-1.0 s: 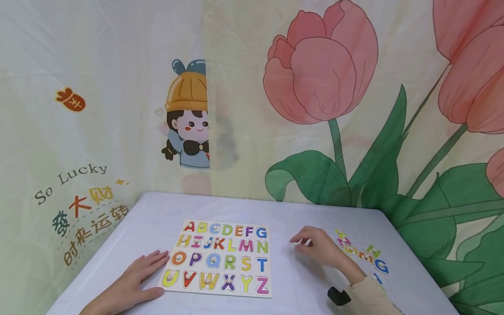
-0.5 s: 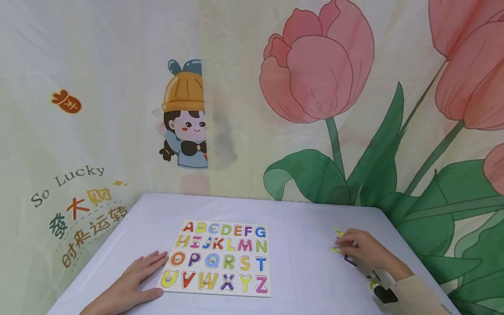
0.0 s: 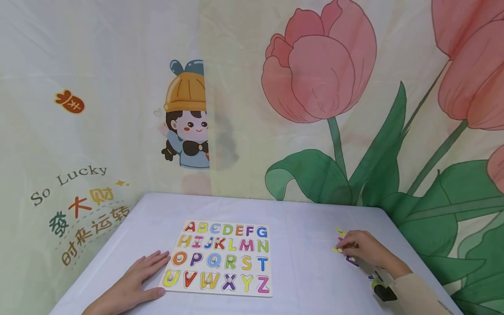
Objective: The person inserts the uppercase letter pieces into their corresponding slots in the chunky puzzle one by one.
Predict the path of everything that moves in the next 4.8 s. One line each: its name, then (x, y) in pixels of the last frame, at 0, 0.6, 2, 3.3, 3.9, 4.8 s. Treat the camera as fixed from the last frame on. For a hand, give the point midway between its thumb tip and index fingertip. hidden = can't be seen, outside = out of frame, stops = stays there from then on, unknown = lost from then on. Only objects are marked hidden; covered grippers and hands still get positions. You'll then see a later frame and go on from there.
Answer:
yellow-green letter L piece: (338, 249) (316, 246) (229, 244) stops
purple letter F piece: (351, 261) (351, 261) (351, 261) (352, 260) (352, 260) (284, 238)
right hand: (338, 253) (315, 248) (226, 246) (349, 260) (351, 262) (282, 239)

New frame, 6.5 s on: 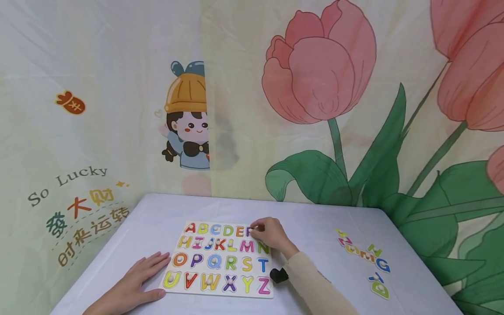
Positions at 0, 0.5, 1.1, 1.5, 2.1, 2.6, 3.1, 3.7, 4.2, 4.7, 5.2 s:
pink letter Z piece: (345, 242) (345, 242) (345, 241) (343, 242) (290, 266) (264, 284) stops
right hand: (249, 231) (307, 231) (345, 243) (343, 242) (286, 267) (260, 287) (259, 286) (257, 286) (257, 286) (269, 277) (341, 251)

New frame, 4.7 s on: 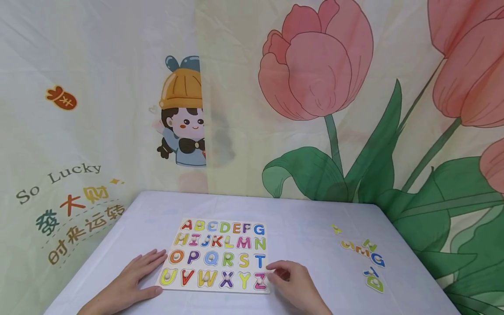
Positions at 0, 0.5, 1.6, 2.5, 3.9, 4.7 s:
yellow-orange letter S piece: (347, 245) (347, 245) (346, 244) (287, 252) (243, 260) (244, 260)
right hand: (265, 273) (337, 247) (347, 246) (286, 253) (242, 261) (249, 256)

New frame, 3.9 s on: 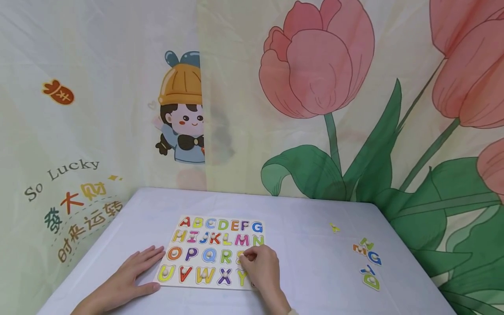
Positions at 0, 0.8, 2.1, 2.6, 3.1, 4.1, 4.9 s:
blue letter T piece: (368, 270) (368, 270) (366, 271) (315, 257) (266, 257) (256, 257) (263, 254)
right hand: (240, 258) (247, 254) (367, 272) (314, 257) (265, 257) (254, 259) (265, 256)

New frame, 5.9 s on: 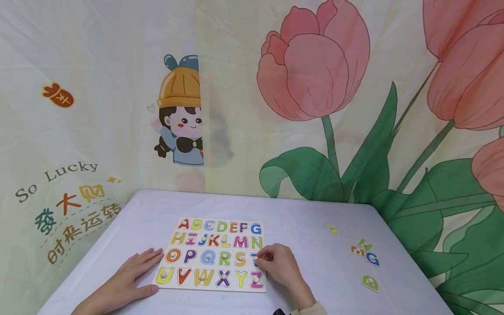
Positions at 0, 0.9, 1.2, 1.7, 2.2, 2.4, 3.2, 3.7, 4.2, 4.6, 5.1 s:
green letter D piece: (370, 283) (370, 283) (370, 283) (371, 283) (355, 276) (332, 265) (237, 230) (222, 226) stops
right hand: (254, 261) (350, 272) (377, 283) (370, 284) (355, 277) (332, 266) (236, 231) (221, 227) (218, 227) (219, 228) (222, 225)

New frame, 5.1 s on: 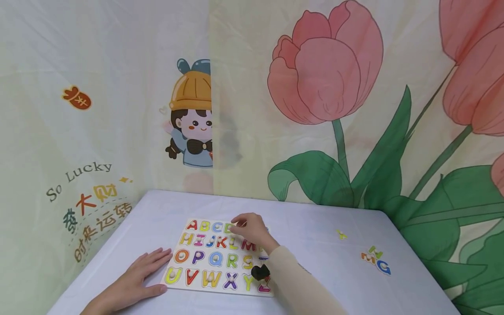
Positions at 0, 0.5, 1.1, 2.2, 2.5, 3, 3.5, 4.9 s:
yellow letter Y piece: (342, 234) (342, 234) (342, 233) (314, 239) (315, 239) (315, 239) (302, 236) (249, 282)
right hand: (230, 227) (309, 220) (342, 235) (313, 240) (315, 238) (315, 240) (303, 236) (246, 284)

